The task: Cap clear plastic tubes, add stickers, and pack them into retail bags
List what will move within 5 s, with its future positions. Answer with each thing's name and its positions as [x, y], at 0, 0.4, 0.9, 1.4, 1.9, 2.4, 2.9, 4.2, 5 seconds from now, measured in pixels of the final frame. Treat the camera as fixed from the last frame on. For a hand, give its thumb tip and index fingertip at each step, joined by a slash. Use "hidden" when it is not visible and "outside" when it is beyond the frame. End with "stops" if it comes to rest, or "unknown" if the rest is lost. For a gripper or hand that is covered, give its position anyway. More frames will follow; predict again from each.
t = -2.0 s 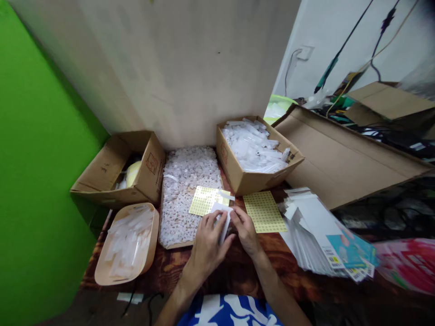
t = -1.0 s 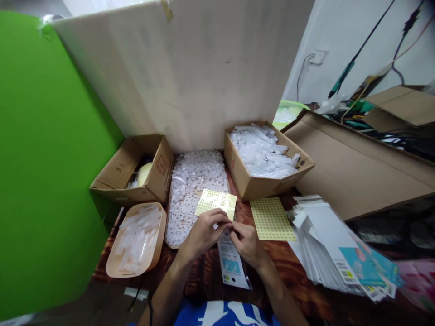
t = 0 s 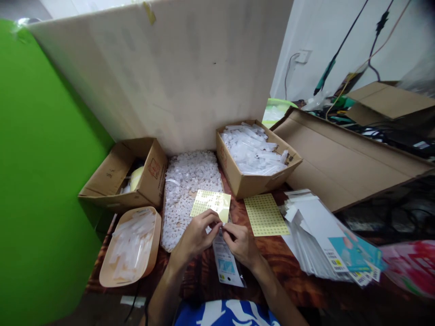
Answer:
white and teal retail bag: [226, 259] [226, 259] [222, 250] [231, 250] [214, 214] [218, 215] [218, 212] [218, 235] [217, 235]
left hand: [220, 225]/[223, 228] [219, 225]/[224, 228] [182, 198]/[182, 203] unknown
right hand: [224, 229]/[220, 236] [222, 229]/[220, 238] [224, 227]/[216, 222] [233, 222]/[227, 217] [224, 222]/[217, 211] [227, 209]/[226, 209] [231, 218]/[231, 220] [233, 248]/[235, 255] [231, 243]/[235, 255]

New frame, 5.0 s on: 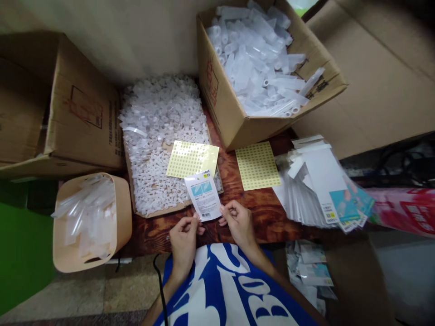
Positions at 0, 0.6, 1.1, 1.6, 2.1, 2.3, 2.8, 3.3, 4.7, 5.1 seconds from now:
white and teal retail bag: [203, 197] [206, 202] [211, 199] [279, 236] hidden hidden hidden hidden hidden hidden
clear plastic tube: hidden hidden hidden hidden hidden hidden hidden [262, 69] [214, 201] [228, 187]
left hand: [199, 216]/[200, 224] [183, 214]/[193, 215] [208, 222]/[206, 223] [262, 255]/[255, 258] [187, 194]/[191, 193] [189, 194]/[192, 194] [188, 187]/[189, 183] [180, 188]/[182, 185] [207, 202]/[206, 201] [167, 154]/[170, 150]
right hand: [220, 205]/[224, 215] [223, 199]/[227, 215] [217, 216]/[222, 203] [294, 241]/[276, 222] [406, 139]/[380, 140] [261, 99]/[254, 93] [239, 109]/[231, 101] [261, 53]/[260, 55] [202, 207]/[214, 205] [215, 187]/[216, 185]

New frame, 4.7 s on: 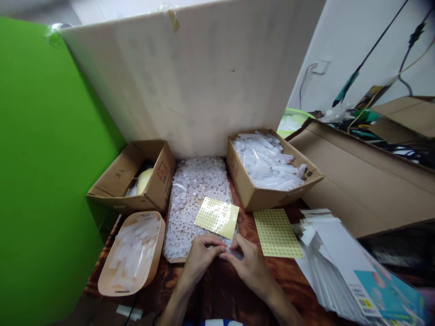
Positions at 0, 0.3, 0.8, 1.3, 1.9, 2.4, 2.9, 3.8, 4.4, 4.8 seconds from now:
white and teal retail bag: hidden hidden hidden hidden hidden [365, 267] [351, 262] [186, 302] outside [118, 292]
clear plastic tube: [232, 251] [244, 237] [244, 234] [242, 235] [241, 240] [253, 244] [240, 245] [211, 246] hidden hidden
small clear plastic cap: hidden [197, 202] [209, 209] [227, 231] [228, 236] hidden hidden hidden hidden hidden
left hand: [227, 249]/[226, 250] [199, 205]/[202, 203] [209, 210]/[209, 205] [231, 233]/[226, 227] [231, 237]/[231, 235] [248, 249]/[254, 246] [319, 229]/[311, 226] [197, 246]/[198, 238] [95, 277]/[98, 269] [108, 261]/[107, 253]
right hand: [222, 254]/[232, 255] [235, 235]/[235, 234] [239, 234]/[237, 228] [240, 231]/[237, 233] [242, 238]/[240, 237] [258, 241]/[258, 249] unknown

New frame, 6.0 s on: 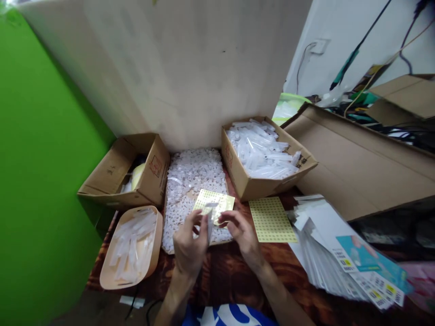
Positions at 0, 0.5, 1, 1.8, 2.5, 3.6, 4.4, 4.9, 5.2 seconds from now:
white and teal retail bag: [209, 226] [226, 225] [222, 226] [227, 271] [234, 257] [223, 226] [222, 247] stops
left hand: [208, 220]/[205, 211] [227, 234]/[234, 218] [227, 237]/[228, 215] [222, 229]/[227, 229] [125, 168]/[126, 167] [212, 220]/[213, 218] [214, 275]/[215, 279] [213, 271]/[214, 278] [213, 267]/[215, 277]
right hand: [228, 221]/[222, 213] [232, 232]/[222, 222] [228, 223]/[221, 214] [222, 234]/[219, 245] [235, 221]/[225, 220] [235, 218]/[233, 216] [236, 271]/[239, 278] [234, 268]/[238, 275] [233, 267]/[239, 275]

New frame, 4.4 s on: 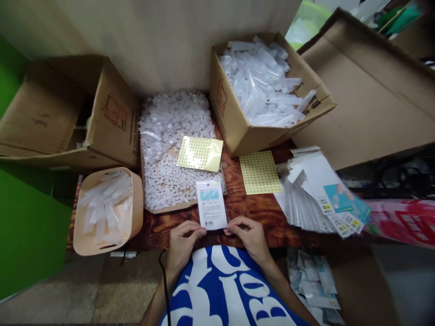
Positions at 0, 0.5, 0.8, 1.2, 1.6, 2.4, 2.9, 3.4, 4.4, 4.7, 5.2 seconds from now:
white and teal retail bag: [211, 205] [210, 204] [211, 204] [211, 204] [210, 204] [210, 205] [208, 210] [216, 214] [240, 193] [239, 193] [272, 202]
left hand: [204, 229]/[205, 232] [203, 225]/[204, 230] [202, 222]/[204, 229] [203, 221]/[205, 228] [203, 220]/[205, 229] [201, 217]/[204, 229] [208, 225]/[206, 226] [214, 230]/[209, 235] [218, 208]/[219, 204] [218, 205]/[217, 202] [227, 199]/[230, 199]
right hand: [227, 226]/[228, 229] [224, 223]/[227, 226] [223, 222]/[228, 226] [223, 220]/[228, 225] [222, 216]/[227, 224] [225, 212]/[230, 226] [242, 214]/[235, 221] [233, 221]/[233, 226] [239, 200]/[236, 189] [236, 199]/[234, 188] [275, 221]/[273, 204]

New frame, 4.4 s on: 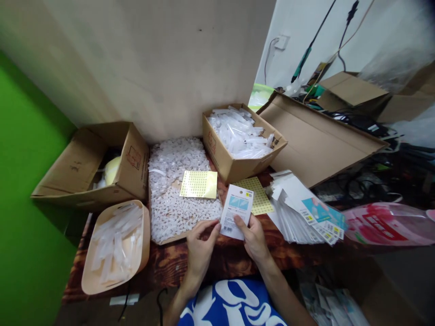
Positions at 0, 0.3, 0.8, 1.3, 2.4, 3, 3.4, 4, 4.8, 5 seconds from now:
white and teal retail bag: [237, 212] [236, 212] [261, 214] hidden hidden hidden hidden hidden hidden hidden
clear plastic tube: hidden hidden hidden hidden [205, 205] [207, 206] [204, 208] [203, 210] [213, 210] [213, 210]
left hand: [219, 225]/[220, 223] [219, 223]/[218, 222] [226, 216]/[229, 218] [200, 209]/[202, 209] [194, 200]/[196, 197] [203, 208]/[204, 205] [207, 207]/[208, 205] [207, 209]/[205, 208] [204, 211]/[199, 213] [205, 212]/[200, 215]
right hand: [236, 217]/[233, 210] [233, 217]/[231, 209] [265, 228]/[264, 217] [327, 179]/[322, 177] [201, 203]/[203, 204] [205, 199]/[207, 201] [206, 211]/[200, 192] [212, 214]/[203, 195] [208, 208]/[212, 212] [207, 208]/[211, 212]

